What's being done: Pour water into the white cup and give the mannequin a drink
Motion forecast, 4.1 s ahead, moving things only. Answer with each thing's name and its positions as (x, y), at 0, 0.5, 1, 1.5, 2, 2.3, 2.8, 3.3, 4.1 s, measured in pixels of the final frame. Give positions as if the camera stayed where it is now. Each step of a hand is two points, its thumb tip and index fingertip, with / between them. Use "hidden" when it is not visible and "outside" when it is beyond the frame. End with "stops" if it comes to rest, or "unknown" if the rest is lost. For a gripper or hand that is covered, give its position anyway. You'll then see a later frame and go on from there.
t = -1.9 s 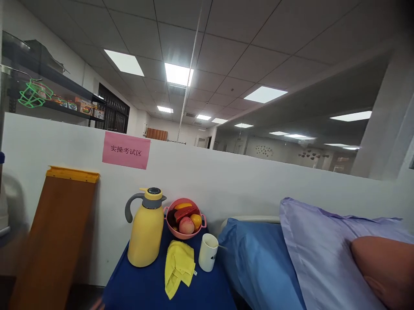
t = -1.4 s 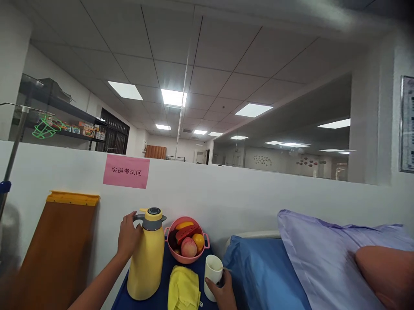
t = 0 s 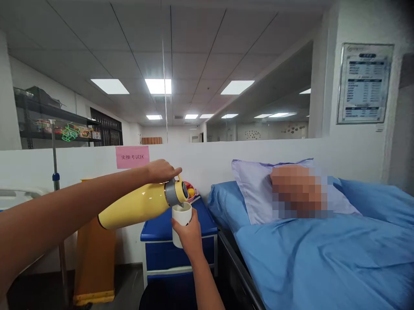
yellow thermos jug: (142, 204) (146, 203) (149, 205) (148, 206) (148, 207) (149, 207) (152, 205) (151, 207) (152, 210)
white cup with straw: (182, 226) (185, 233) (185, 237) (182, 239) (182, 241) (184, 241) (184, 239) (184, 240) (186, 244)
left hand: (170, 173)/(175, 172) (179, 179)/(183, 181) (183, 183)/(186, 185) (178, 184)/(180, 186) (180, 185)/(182, 189) (182, 185)/(184, 188) (185, 184)/(187, 186) (186, 187)/(189, 188) (190, 188)/(194, 190)
right hand: (174, 218)/(183, 207) (175, 225)/(185, 213) (176, 228)/(186, 216) (172, 229)/(181, 218) (173, 231)/(182, 218) (174, 231)/(184, 218) (176, 227)/(185, 216) (175, 230)/(184, 219) (177, 233)/(186, 222)

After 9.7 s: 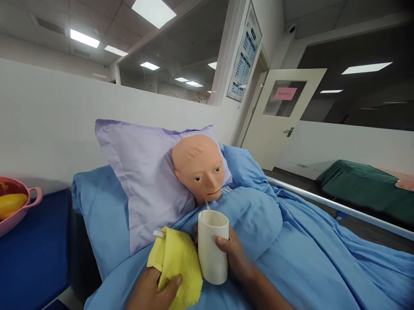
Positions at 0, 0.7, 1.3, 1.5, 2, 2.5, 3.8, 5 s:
white cup with straw: (213, 247) (224, 247) (232, 241) (233, 239) (234, 240) (237, 237) (235, 244) (244, 241)
yellow cloth: (176, 265) (186, 255) (194, 246) (195, 248) stops
left hand: (179, 269)/(175, 273) (188, 232)/(182, 237) (191, 227)/(184, 228) (191, 229)/(184, 232) (192, 230)/(186, 231) (192, 231)/(185, 232) (189, 232)/(184, 233) (189, 233)/(184, 232)
right hand: (215, 238)/(202, 225) (229, 239)/(209, 227) (240, 230)/(218, 222) (241, 227)/(218, 224) (246, 222)/(221, 220) (250, 218)/(224, 215) (244, 227)/(220, 224) (251, 228)/(227, 220)

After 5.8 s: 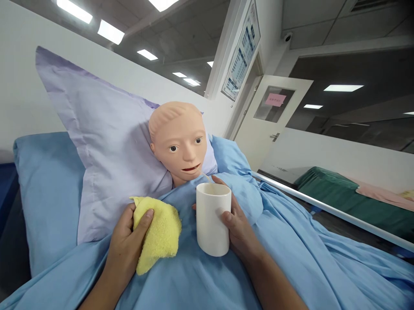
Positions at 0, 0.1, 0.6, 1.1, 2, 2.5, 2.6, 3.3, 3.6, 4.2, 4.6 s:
white cup with straw: (213, 220) (213, 220) (217, 220) (235, 223) (232, 225) (232, 225) (234, 225) (236, 226) (236, 224) (245, 225) (244, 225)
yellow cloth: (158, 231) (158, 231) (163, 231) (201, 155) (186, 168) (188, 162) (187, 171) (189, 168) (193, 169) (189, 192) (189, 156)
left hand: (154, 208)/(150, 211) (154, 208)/(150, 212) (167, 224)/(154, 196) (205, 173)/(218, 171) (210, 189)/(214, 186) (219, 184)/(220, 183) (213, 189)/(214, 188) (215, 191)/(207, 197) (221, 207)/(211, 211) (200, 208)/(203, 205) (212, 172)/(218, 170)
right hand: (223, 209)/(214, 179) (220, 211)/(213, 179) (222, 209)/(206, 193) (258, 212)/(221, 187) (251, 206)/(215, 193) (252, 204)/(218, 195) (255, 205)/(221, 196) (257, 201)/(221, 202) (254, 200)/(221, 194) (268, 202)/(229, 194) (265, 202)/(229, 195)

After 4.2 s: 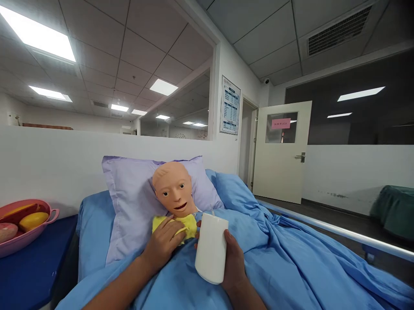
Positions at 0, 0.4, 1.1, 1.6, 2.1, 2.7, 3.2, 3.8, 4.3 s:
white cup with straw: (212, 249) (210, 249) (196, 258) (189, 250) (191, 249) (195, 246) stops
yellow cloth: (176, 226) (173, 199) (167, 281) (153, 269) stops
left hand: (183, 237)/(187, 236) (189, 209)/(194, 207) (159, 275)/(162, 257) (149, 261)/(148, 251) (151, 256)/(152, 255) (154, 260)/(152, 256) stops
right hand: (224, 228)/(203, 226) (222, 229)/(202, 226) (202, 245)/(190, 233) (194, 245)/(184, 232) (195, 235)/(185, 228) (200, 226)/(189, 220) (198, 229)/(190, 221) (200, 228)/(190, 220) (200, 226)/(189, 218)

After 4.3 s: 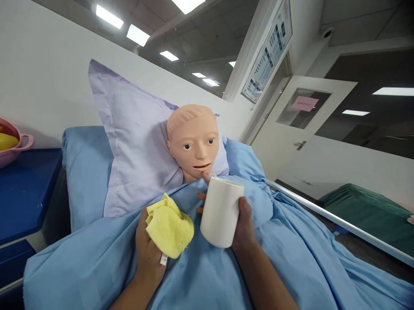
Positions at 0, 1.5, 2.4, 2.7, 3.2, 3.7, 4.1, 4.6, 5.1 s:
white cup with straw: (221, 212) (252, 236) (252, 237) (247, 235) (245, 238) (248, 243) (248, 244) (248, 246) (248, 249)
yellow cloth: (169, 226) (198, 168) (201, 161) (195, 162) (216, 154) (196, 175) (194, 154) (192, 175) (194, 165)
left hand: (168, 221)/(165, 214) (217, 186)/(221, 183) (231, 182)/(235, 180) (225, 175)/(227, 174) (241, 172)/(244, 167) (222, 198)/(222, 192) (227, 169)/(226, 170) (223, 193)/(222, 192) (215, 174)/(225, 162)
right hand: (242, 195)/(209, 180) (285, 223)/(230, 196) (278, 221)/(232, 205) (277, 232)/(223, 199) (279, 238)/(220, 199) (281, 237)/(225, 215) (284, 242)/(222, 210) (280, 242)/(219, 220) (280, 246)/(217, 208)

